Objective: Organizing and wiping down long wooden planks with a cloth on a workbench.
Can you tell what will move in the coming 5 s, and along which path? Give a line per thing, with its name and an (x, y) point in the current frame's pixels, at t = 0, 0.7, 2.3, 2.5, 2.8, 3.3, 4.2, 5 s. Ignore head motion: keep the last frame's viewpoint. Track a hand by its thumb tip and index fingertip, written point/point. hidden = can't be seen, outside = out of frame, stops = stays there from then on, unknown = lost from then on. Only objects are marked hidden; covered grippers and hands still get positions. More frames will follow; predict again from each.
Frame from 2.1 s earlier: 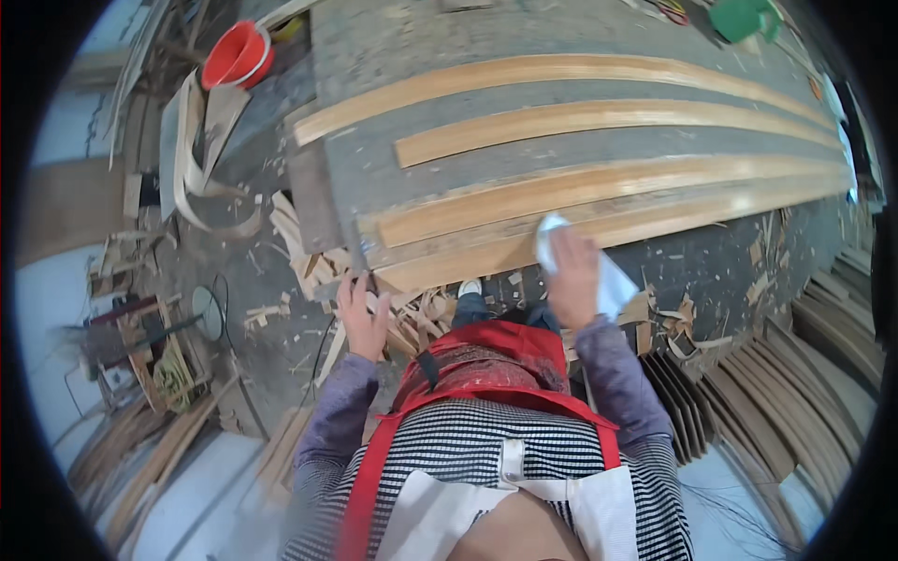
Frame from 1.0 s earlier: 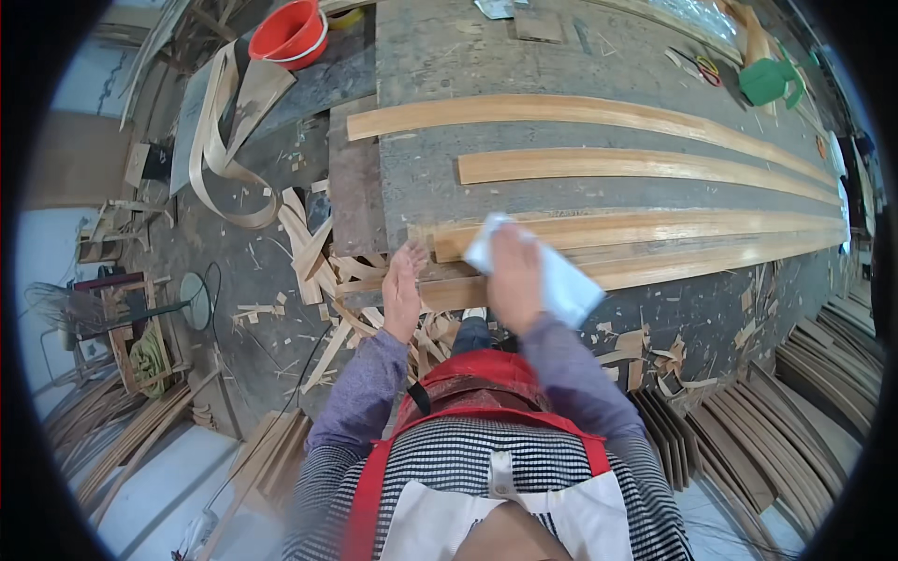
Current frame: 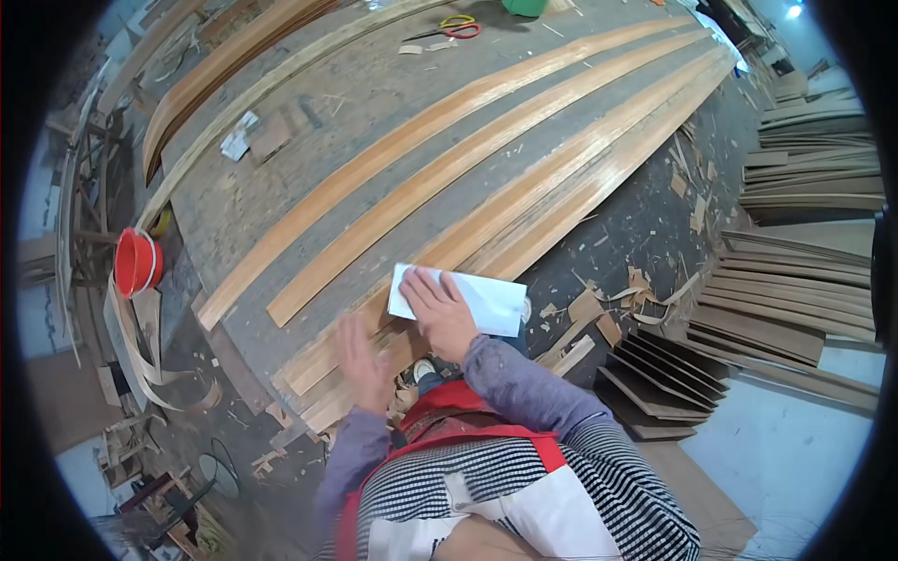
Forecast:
white folded cloth: (466, 300) (664, 139) (701, 92) (726, 71) (715, 75) (722, 70) (702, 51) (713, 35)
left hand: (386, 348)/(357, 317) (435, 327)/(407, 285) (670, 99)/(654, 76) (670, 101)/(654, 76) (683, 93)/(665, 71) (710, 82)/(699, 65) (701, 66)/(691, 50) unknown
right hand: (434, 306)/(420, 274) (625, 132)/(623, 113) (693, 87)/(686, 72) (709, 60)/(706, 55) (707, 68)/(702, 60) (715, 65)/(710, 55) (698, 50)/(690, 40) (713, 39)/(711, 35)

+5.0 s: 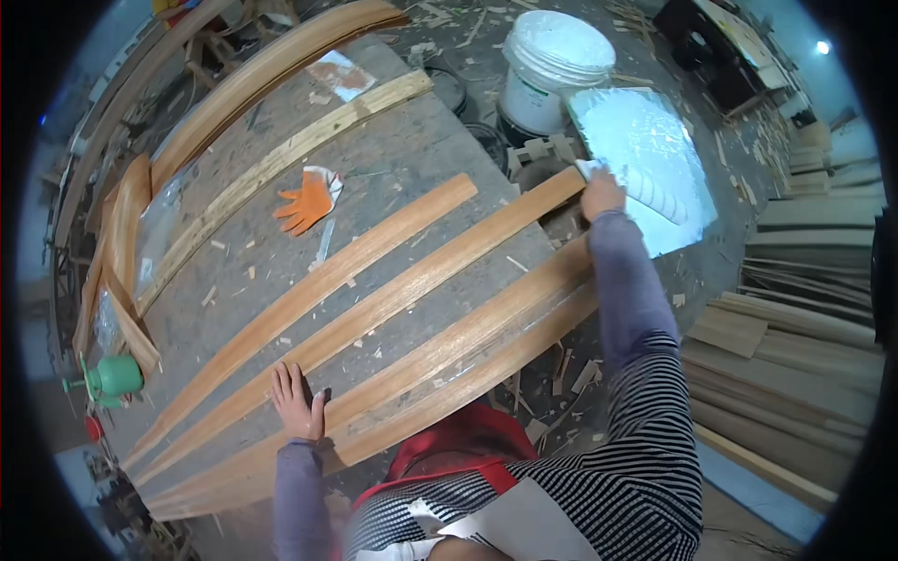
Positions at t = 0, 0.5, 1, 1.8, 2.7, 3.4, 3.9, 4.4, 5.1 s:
white folded cloth: (595, 174) (347, 326) (207, 401) (174, 445) (136, 466) (187, 512) (258, 520) (197, 517) (186, 519)
right hand: (590, 189)/(590, 174) (355, 351)/(326, 351) (216, 420)/(200, 420) (181, 459)/(172, 458) (143, 478)/(138, 476) (186, 514)/(176, 504) (243, 503)/(235, 491) (191, 514)/(181, 504) (182, 512)/(173, 502)

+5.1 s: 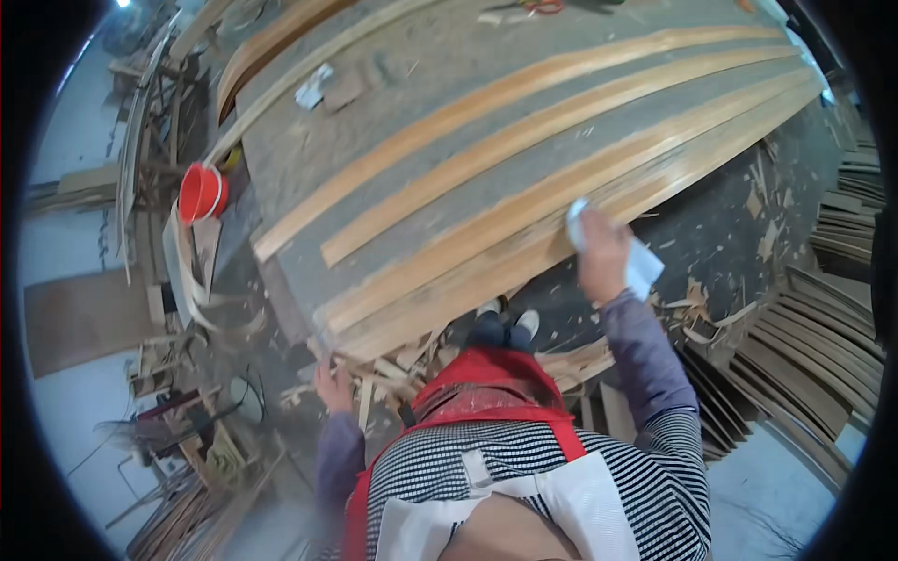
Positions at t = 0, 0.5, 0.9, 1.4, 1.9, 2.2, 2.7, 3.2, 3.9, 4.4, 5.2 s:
white folded cloth: (620, 252) (413, 366) (428, 361) (536, 300) (411, 355) (438, 352) (400, 391) (532, 322) (456, 336) (396, 364) (509, 357)
long wooden plank: (624, 201) (624, 201) (624, 201) (624, 201) (624, 201) (624, 201) (500, 274) (512, 254) (488, 265) (462, 283) (586, 227)
left hand: (338, 369)/(327, 355) (344, 355)/(340, 348) (362, 367)/(357, 346) (359, 365)/(356, 343) (350, 366)/(349, 347) (315, 341)/(317, 329) (373, 352)/(368, 328) (360, 349)/(366, 333) (365, 343)/(368, 330) (394, 317)/(388, 287) (438, 303)/(434, 304)
right hand: (591, 249)/(587, 215) (381, 369)/(374, 344) (415, 350)/(412, 324) (510, 278)/(516, 253) (380, 351)/(378, 329) (397, 351)/(397, 328) (390, 393)/(388, 378) (510, 303)/(517, 278) (425, 328)/(419, 302) (371, 357)/(360, 334) (470, 331)/(473, 304)

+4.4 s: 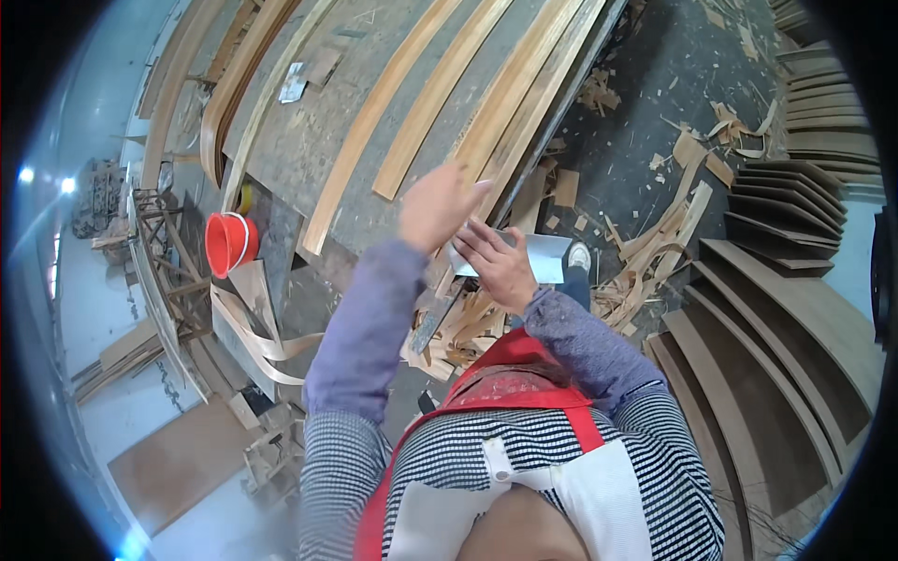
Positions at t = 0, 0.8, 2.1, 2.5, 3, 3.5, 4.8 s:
white folded cloth: (514, 255) (624, 149) (647, 19) (643, 8) outside outside outside
long wooden plank: (530, 123) (606, 14) outside outside outside outside outside
left hand: (485, 186)/(461, 168) (519, 176)/(516, 180) (504, 201)/(496, 201) (494, 217)/(486, 215) (595, 67)/(572, 59) (609, 39)/(599, 29) (595, 34)/(587, 29)
right hand: (482, 267)/(457, 242) (570, 146)/(555, 113) (625, 14)/outside (624, 9)/outside outside outside outside

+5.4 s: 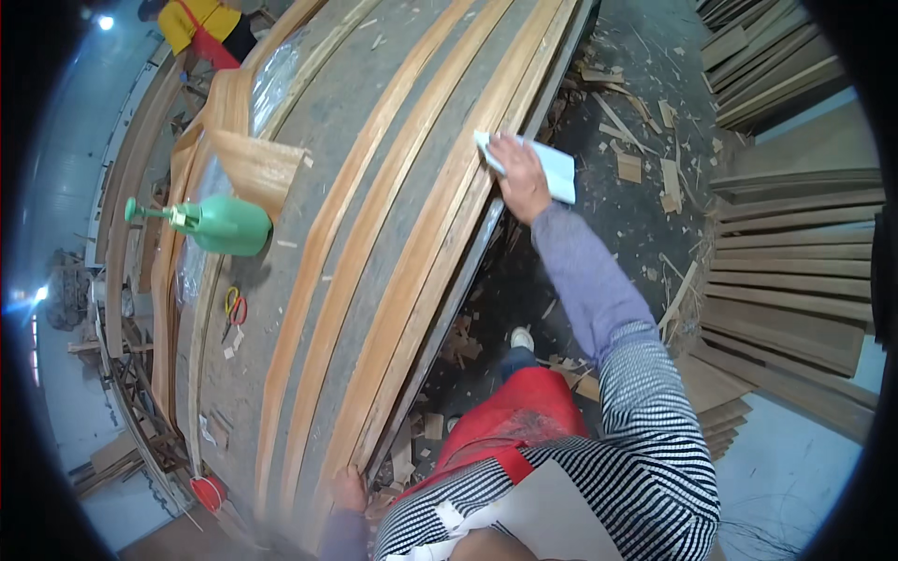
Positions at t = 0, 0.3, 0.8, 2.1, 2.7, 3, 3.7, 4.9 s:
white folded cloth: (530, 167) (536, 173) (515, 189) (574, 65) (571, 67) outside stops
long wooden plank: (452, 255) (470, 216) (501, 170) (529, 91) (531, 84) (540, 81) (535, 104) (542, 91)
left hand: (365, 474)/(355, 470) (422, 349)/(415, 342) (417, 360)/(412, 350) (524, 120)/(520, 114) (523, 110)/(520, 107) (524, 109)/(523, 110) (516, 150)/(504, 141) (517, 128)/(513, 127)
right hand: (504, 174)/(492, 148) (512, 182)/(501, 151) (486, 214)/(467, 190) (563, 61)/(546, 41) (561, 51)/(547, 38) outside stops

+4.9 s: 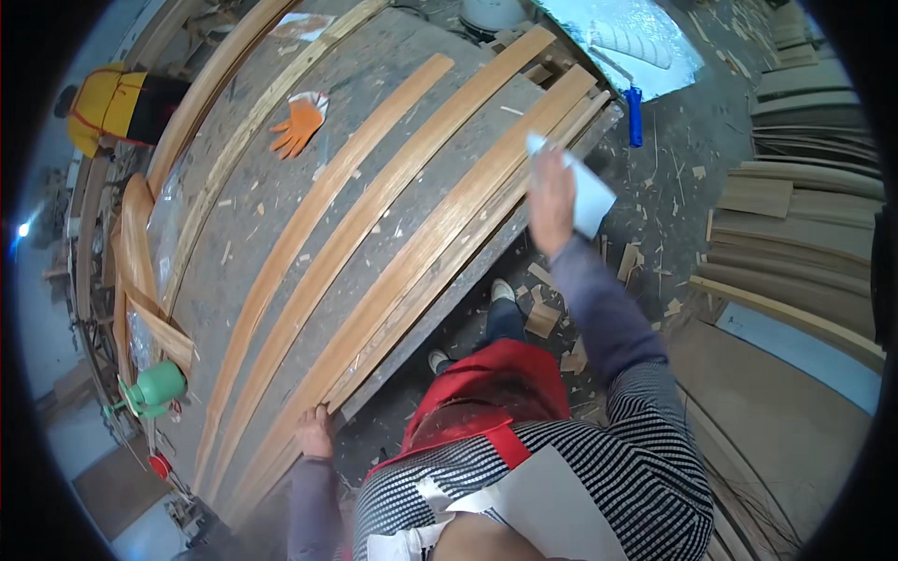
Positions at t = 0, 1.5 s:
white folded cloth: (572, 185) (256, 373)
long wooden plank: (400, 325) (294, 461)
left hand: (325, 419)/(324, 413) (299, 471)/(288, 473)
right hand: (535, 186)/(537, 154) (342, 416)/(342, 415)

